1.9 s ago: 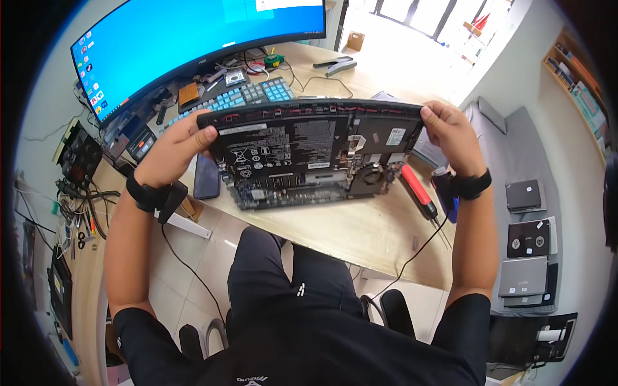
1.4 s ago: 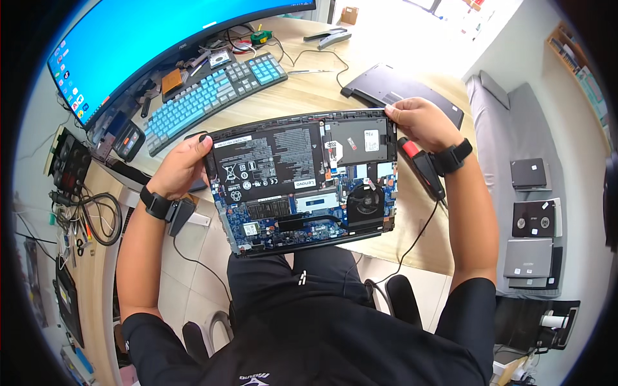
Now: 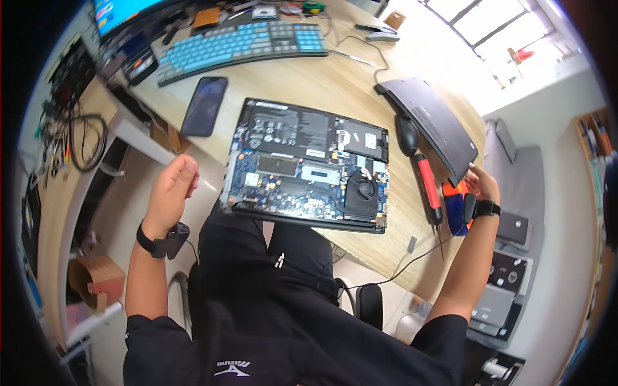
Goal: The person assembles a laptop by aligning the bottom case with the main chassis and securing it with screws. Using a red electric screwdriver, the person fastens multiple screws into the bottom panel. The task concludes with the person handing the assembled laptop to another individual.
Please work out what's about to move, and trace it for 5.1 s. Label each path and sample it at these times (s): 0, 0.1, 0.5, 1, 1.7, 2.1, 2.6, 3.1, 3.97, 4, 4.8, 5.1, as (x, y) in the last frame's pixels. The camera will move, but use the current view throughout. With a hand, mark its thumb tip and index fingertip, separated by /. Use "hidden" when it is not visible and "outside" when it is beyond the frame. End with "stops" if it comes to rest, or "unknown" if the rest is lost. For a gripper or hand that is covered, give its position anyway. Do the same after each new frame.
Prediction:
black laptop chassis: (307, 166) (307, 166) (307, 166) (307, 166) (307, 166) (307, 166) (307, 166) (307, 166) (311, 167) (311, 167) (322, 161) (322, 160)
black laptop bottom cover: (433, 121) (433, 120) (444, 115) (384, 118) (296, 168) (296, 169) (296, 172) (298, 169) (305, 159) (305, 159) (324, 152) (323, 151)
left hand: (193, 161)/(198, 176) (198, 183)/(204, 196) (224, 207)/(239, 200) (218, 203)/(237, 196) (226, 210)/(230, 192) (226, 208)/(228, 190) (225, 209)/(226, 190) (226, 210)/(226, 191) (241, 212)/(238, 189) (242, 211)/(238, 189) (255, 201)/(267, 200) (259, 202)/(268, 201)
right hand: (472, 164)/(470, 170) (472, 161)/(470, 167) (487, 148)/(489, 153) (459, 186)/(453, 162) (406, 178)/(402, 155) (405, 183)/(401, 159) (401, 179)/(398, 155) (411, 177)/(409, 153) (411, 187)/(413, 160) (412, 188)/(415, 160) (412, 190)/(419, 164) (414, 189)/(424, 162)

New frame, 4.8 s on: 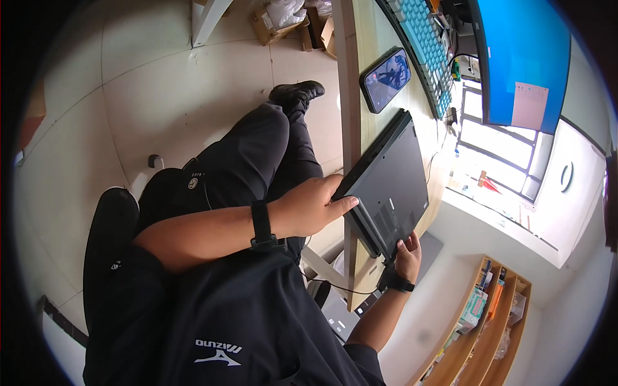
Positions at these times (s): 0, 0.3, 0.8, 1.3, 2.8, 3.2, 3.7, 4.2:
black laptop chassis: (381, 187) (384, 189) (378, 185) (376, 192) (388, 212) (388, 213) (372, 196) (367, 204)
black laptop bottom cover: (390, 185) (392, 186) (382, 180) (378, 186) (397, 217) (397, 220) (380, 199) (368, 200)
left hand: (356, 200)/(347, 196) (354, 201)/(346, 196) (347, 188)/(348, 186) (341, 172)/(340, 174) (376, 169)/(372, 179) (377, 163)/(372, 179) (359, 123)/(343, 150) (341, 192)/(319, 202)
right hand: (399, 240)/(409, 225) (404, 243)/(414, 229) (389, 233)/(398, 220) (382, 233)/(389, 224) (390, 254)/(374, 257) (389, 257)/(374, 262) (367, 260)/(348, 267) (382, 256)/(366, 268)

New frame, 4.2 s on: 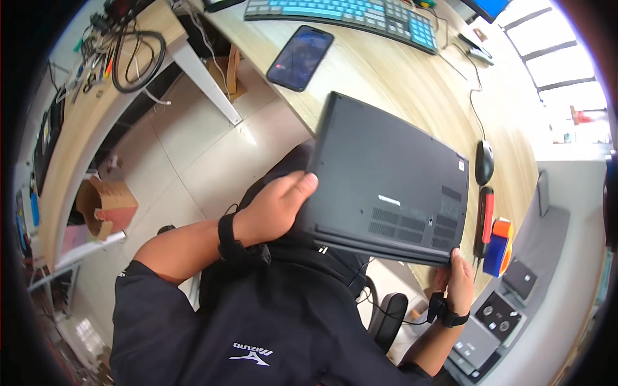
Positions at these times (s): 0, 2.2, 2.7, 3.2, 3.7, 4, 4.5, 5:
black laptop chassis: (386, 183) (363, 177) (367, 175) (380, 190) (383, 190) (381, 190) (385, 193) (373, 187)
black laptop bottom cover: (388, 179) (367, 177) (370, 175) (380, 189) (385, 188) (384, 188) (388, 190) (372, 181)
left hand: (313, 178)/(311, 198) (345, 150)/(342, 194) (338, 144)/(324, 190) (315, 143)/(320, 180) (304, 194)/(318, 202) (297, 176)/(310, 192) (258, 144)/(275, 165) (253, 130)/(272, 139)
right hand: (459, 248)/(444, 269) (350, 108)/(367, 109) (373, 122)/(384, 117) (410, 142)/(423, 141) (462, 234)/(460, 235) (450, 270)/(427, 275) (425, 268)/(410, 264) (398, 306)/(403, 291)

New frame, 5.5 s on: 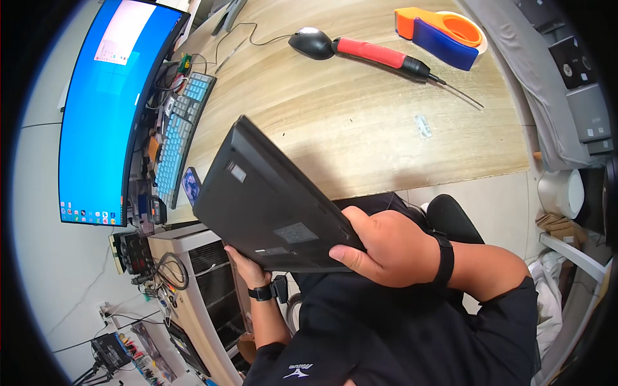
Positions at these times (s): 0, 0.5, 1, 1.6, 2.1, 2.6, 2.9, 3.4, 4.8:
black laptop chassis: (272, 207) (278, 231) (301, 260) (286, 278) (268, 278) (267, 270) (270, 269) (281, 251) (286, 263)
black laptop bottom cover: (268, 210) (279, 238) (303, 265) (288, 284) (270, 283) (269, 275) (272, 273) (284, 254) (288, 269)
left hand: (224, 247)/(239, 230) (221, 267)/(229, 244) (217, 284)/(242, 266) (223, 281)/(249, 272) (230, 276)/(254, 275) (227, 272)/(251, 274) (241, 263)/(242, 280) (263, 237)/(256, 259) (263, 274)/(250, 274)
right hand: (335, 258)/(347, 229) (335, 247)/(336, 217) (375, 241)/(361, 224) (374, 262)/(355, 247) (280, 280)/(269, 266) (282, 270)/(273, 255) (295, 259)/(285, 252) (315, 238)/(310, 220) (322, 266)/(316, 242)

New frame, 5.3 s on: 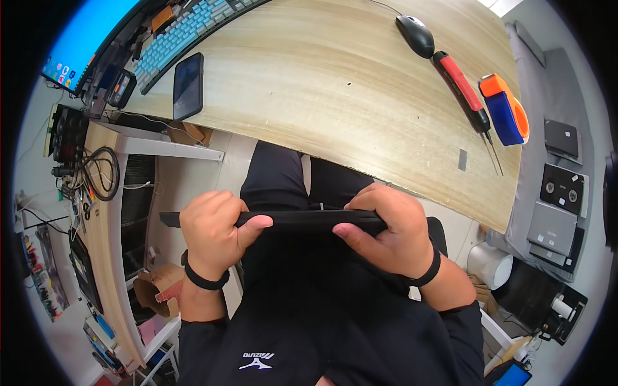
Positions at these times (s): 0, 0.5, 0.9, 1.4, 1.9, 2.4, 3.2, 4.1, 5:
black laptop chassis: (297, 219) (277, 199) (243, 200) (289, 164) (318, 123) (307, 108) (287, 101) (281, 103) (307, 106)
black laptop bottom cover: (297, 227) (274, 209) (238, 208) (287, 166) (317, 118) (306, 103) (285, 93) (279, 97) (304, 102)
left hand: (277, 223)/(235, 219) (186, 174)/(183, 190) (154, 155)/(180, 171) (183, 154)/(179, 122) (218, 172)/(237, 161) (202, 152)/(222, 140) (186, 138)/(218, 141) (211, 145)/(246, 126) (259, 173)/(263, 163)
right hand: (337, 230)/(357, 211) (330, 247)/(330, 200) (314, 263)/(331, 234) (375, 229)/(372, 209) (439, 125)/(410, 132) (423, 93)/(422, 117) (440, 94)/(408, 104) (403, 100)/(370, 110) (417, 163)/(411, 155)

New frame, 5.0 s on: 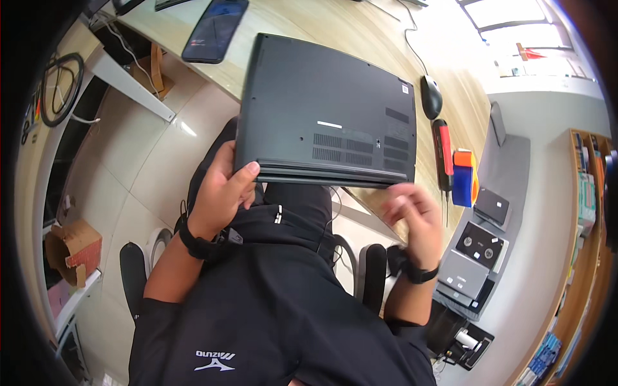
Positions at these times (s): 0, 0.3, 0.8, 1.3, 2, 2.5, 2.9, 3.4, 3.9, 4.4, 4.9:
black laptop chassis: (330, 116) (330, 118) (327, 118) (319, 118) (299, 112) (296, 109) (304, 105) stops
black laptop bottom cover: (330, 111) (330, 113) (327, 113) (319, 113) (301, 107) (298, 105) (307, 101) stops
red electric screwdriver: (443, 154) (443, 154) (464, 155) (501, 247) (126, 219) (120, 201) (91, 180) (97, 178) (107, 187) (93, 178) (114, 185)
left hand: (255, 161)/(255, 149) (265, 166)/(276, 187) (278, 156)/(287, 186) (262, 156)/(278, 183) (280, 174)/(286, 176) (281, 174)/(281, 182) (278, 175)/(282, 180) (281, 176)/(272, 189) stops
right hand: (398, 201)/(393, 193) (451, 164)/(463, 161) (458, 163)/(460, 166) (531, 267)/(532, 216) (373, 249)/(354, 140) (324, 227)/(329, 136) (399, 323)/(446, 111) (391, 301)/(487, 172) (372, 300)/(481, 187) (364, 320)/(493, 156) (406, 340)/(484, 229)

